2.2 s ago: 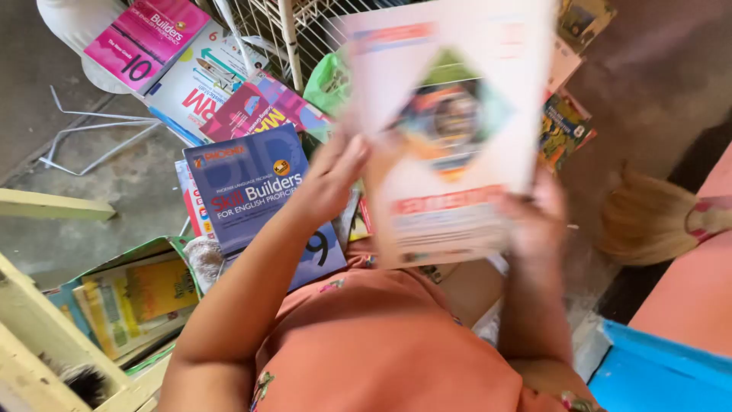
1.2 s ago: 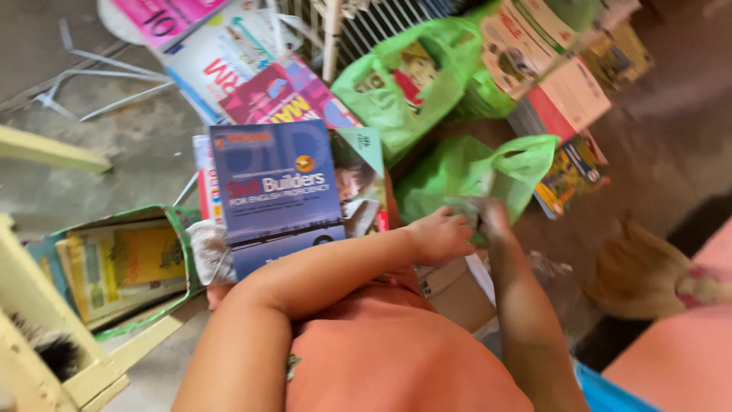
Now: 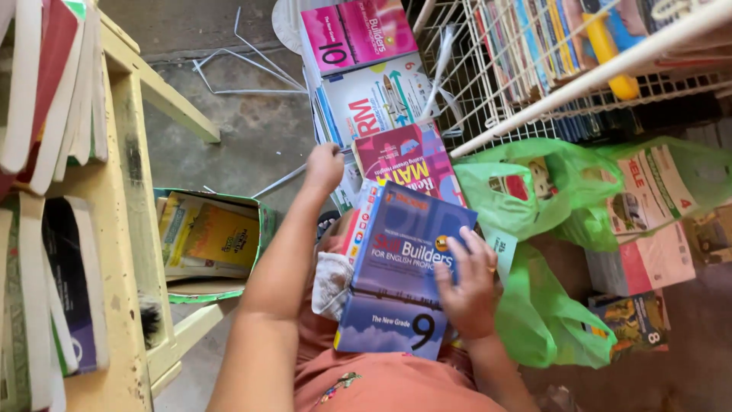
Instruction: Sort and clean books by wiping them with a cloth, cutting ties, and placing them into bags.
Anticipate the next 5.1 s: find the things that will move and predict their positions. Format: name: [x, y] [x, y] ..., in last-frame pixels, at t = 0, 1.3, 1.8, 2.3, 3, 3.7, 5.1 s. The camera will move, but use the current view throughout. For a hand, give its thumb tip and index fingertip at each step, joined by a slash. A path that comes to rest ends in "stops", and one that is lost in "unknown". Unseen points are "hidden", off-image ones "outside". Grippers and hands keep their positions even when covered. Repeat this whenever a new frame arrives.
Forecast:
white RM Realistic Math book: [375, 103] [388, 77] [387, 94] [378, 115] [392, 44] [690, 370] hidden
green plastic bag: [543, 311] [543, 311] [543, 311] [543, 311] [543, 311] hidden [525, 301]
left hand: [337, 155]/[339, 153] [370, 71]/[372, 72] [356, 119]/[360, 119] [355, 143]/[340, 142] [385, 64]/[376, 58] outside [521, 358]/[511, 358]
right hand: [436, 265]/[449, 240] [436, 257]/[439, 237] [437, 259]/[440, 237] [436, 257]/[440, 237] [436, 262]/[442, 243] outside [524, 316]/[534, 321]

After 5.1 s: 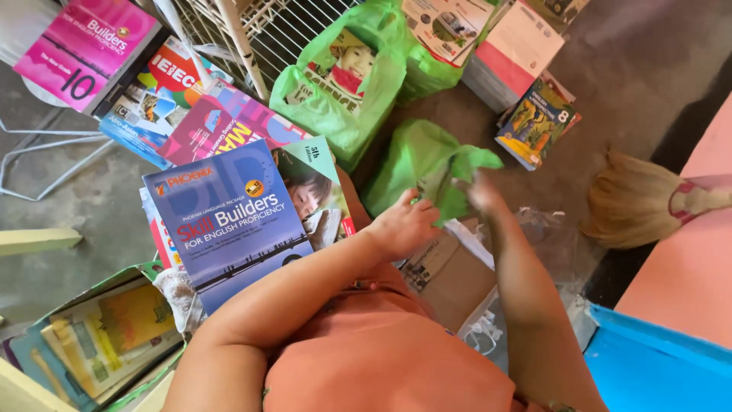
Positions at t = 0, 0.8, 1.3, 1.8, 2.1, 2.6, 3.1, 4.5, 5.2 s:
IEIEC grade 8 textbook: [154, 101] [154, 101] [154, 101] [154, 101] [154, 101] [154, 101] [158, 112] [252, 211] [506, 251]
green plastic bag: [432, 169] [438, 150] [446, 137] [462, 107] [481, 115] [454, 136] stops
left hand: [432, 230]/[424, 236] [426, 213]/[425, 224] [432, 202]/[436, 207] [486, 191]/[500, 166] [461, 184]/[463, 172] [145, 166]/[149, 163] [161, 144]/[168, 150] [155, 247]/[138, 226] [302, 223]/[280, 194]
right hand: [450, 178]/[464, 175] [500, 113]/[508, 106] [492, 110]/[494, 83] unknown

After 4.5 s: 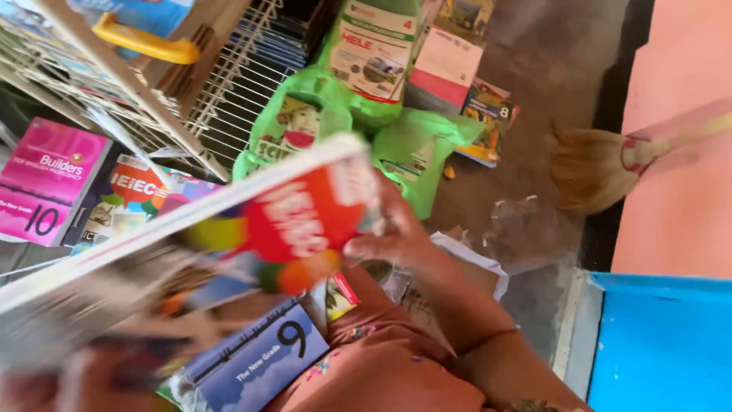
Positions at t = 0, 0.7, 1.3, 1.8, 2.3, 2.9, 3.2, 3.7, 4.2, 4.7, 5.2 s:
IEIEC grade 8 textbook: [200, 269] [492, 249] [486, 132] [468, 144] stops
IEIEC grade 9 and 10 textbooks: [124, 204] [124, 204] [124, 204] [124, 204] [175, 203] [181, 200] [156, 188] [194, 194] [185, 196] [51, 225] [249, 216]
blue Skill Builders 9 book: [252, 360] [252, 360] [252, 360] [216, 330] [275, 282] stops
left hand: [132, 338]/[111, 320] [280, 276]/[253, 254] [292, 278]/[263, 249] [215, 297]/[197, 277] [164, 263]/[166, 258] [159, 237]/[152, 255] [159, 227]/[124, 224] [163, 228]/[155, 234] [153, 225]/[143, 233] [49, 277]/[34, 304] [151, 357]/[132, 360]
right hand: [348, 256]/[346, 188] [509, 253]/[507, 247] [481, 157]/[485, 157] [302, 257]/[291, 245] [294, 254]/[280, 240] [305, 250]/[293, 234] [309, 248]/[297, 232] [311, 249]/[301, 233] [300, 249]/[289, 234] [300, 259]/[291, 239] [317, 236]/[287, 222]

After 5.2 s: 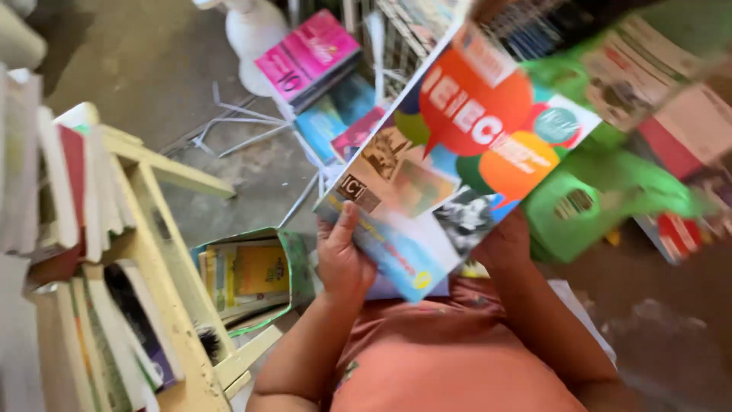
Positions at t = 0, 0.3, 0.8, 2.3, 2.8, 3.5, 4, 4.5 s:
IEIEC grade 9 and 10 textbooks: [452, 160] [405, 201] [450, 232] [583, 277] [576, 254] [562, 227] [582, 237] [626, 239]
green plastic bag: [600, 195] [600, 195] [600, 195] [566, 200] [565, 197] [566, 191] [571, 187] [599, 201]
left hand: [344, 212]/[331, 206] [324, 223]/[307, 219] [399, 263]/[376, 244] [507, 259]/[504, 262] [511, 247]/[511, 243] [500, 231]/[502, 226] [551, 257]/[550, 254] [579, 265]/[581, 259]
right hand: [503, 207]/[479, 182] [502, 231]/[502, 220] [510, 226]/[485, 220] [613, 271]/[608, 278] [602, 249]/[602, 256] [583, 224]/[582, 230] [607, 237]/[607, 246] [619, 243]/[615, 242]

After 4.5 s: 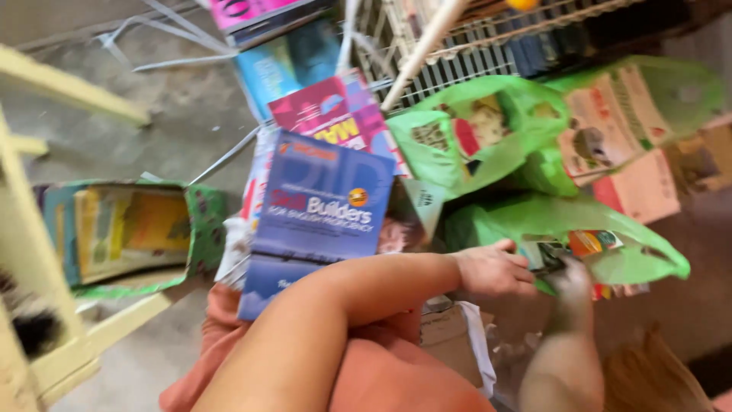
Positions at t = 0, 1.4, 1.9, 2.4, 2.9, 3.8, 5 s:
IEIEC grade 9 and 10 textbooks: [566, 250] [523, 224] hidden hidden hidden hidden hidden
blue Skill Builders 9 book: [318, 220] [327, 206] [351, 225] [541, 217] [650, 270] [587, 224] hidden
pink Realistic Math 4 book: [334, 114] [334, 114] [334, 114] [334, 114] [334, 114] [334, 114] [365, 112]
green plastic bag: [560, 235] [513, 217] [522, 212] [723, 235] [534, 237] [571, 206] [575, 222]
left hand: [520, 296]/[524, 290] [315, 170]/[283, 138] [301, 225]/[303, 173] [485, 203]/[490, 129] [571, 216]/[608, 187] [544, 275]/[545, 273] [318, 95]/[305, 95]
right hand: [558, 251]/[555, 248] [600, 231]/[610, 236] [613, 232]/[626, 231] [665, 281]/[636, 220] [659, 345]/[674, 335] [583, 233]/[586, 238] [396, 214]/[414, 181]

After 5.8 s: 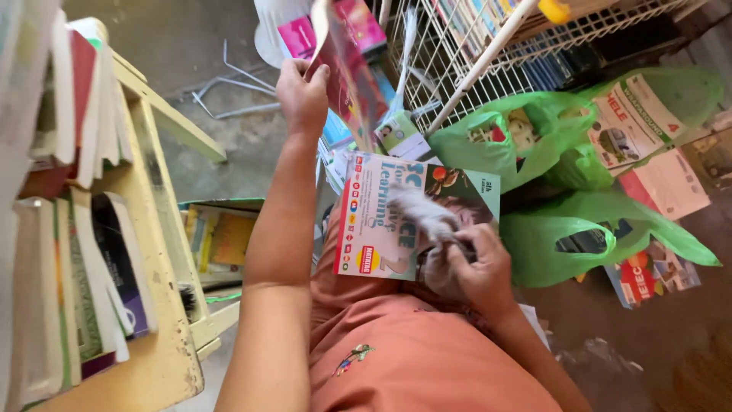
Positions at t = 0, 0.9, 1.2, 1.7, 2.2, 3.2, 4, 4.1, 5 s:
pink Realistic Math 4 book: [349, 74] [443, 218] [440, 202] [445, 209] [428, 213] [443, 215] [441, 202] [444, 202] [439, 222]
gray cleaning cloth: [429, 235] [444, 260] [431, 229] [385, 187] [488, 195] [430, 176] [380, 197] [378, 197] [384, 241]
left hand: [321, 71]/[314, 73] [378, 238]/[360, 214] [485, 264]/[488, 227] [415, 176]/[394, 145] [523, 217]/[529, 190] [471, 173]/[456, 144] [416, 269]/[419, 204] [416, 254]/[407, 195] [375, 232]/[383, 215]
right hand: [451, 251]/[452, 240] [477, 237]/[489, 215] [498, 218]/[503, 195] [512, 223]/[519, 201] [543, 232]/[547, 212] [540, 229]/[533, 212] [499, 184]/[504, 173] [495, 174]/[503, 164] [504, 302]/[491, 276]

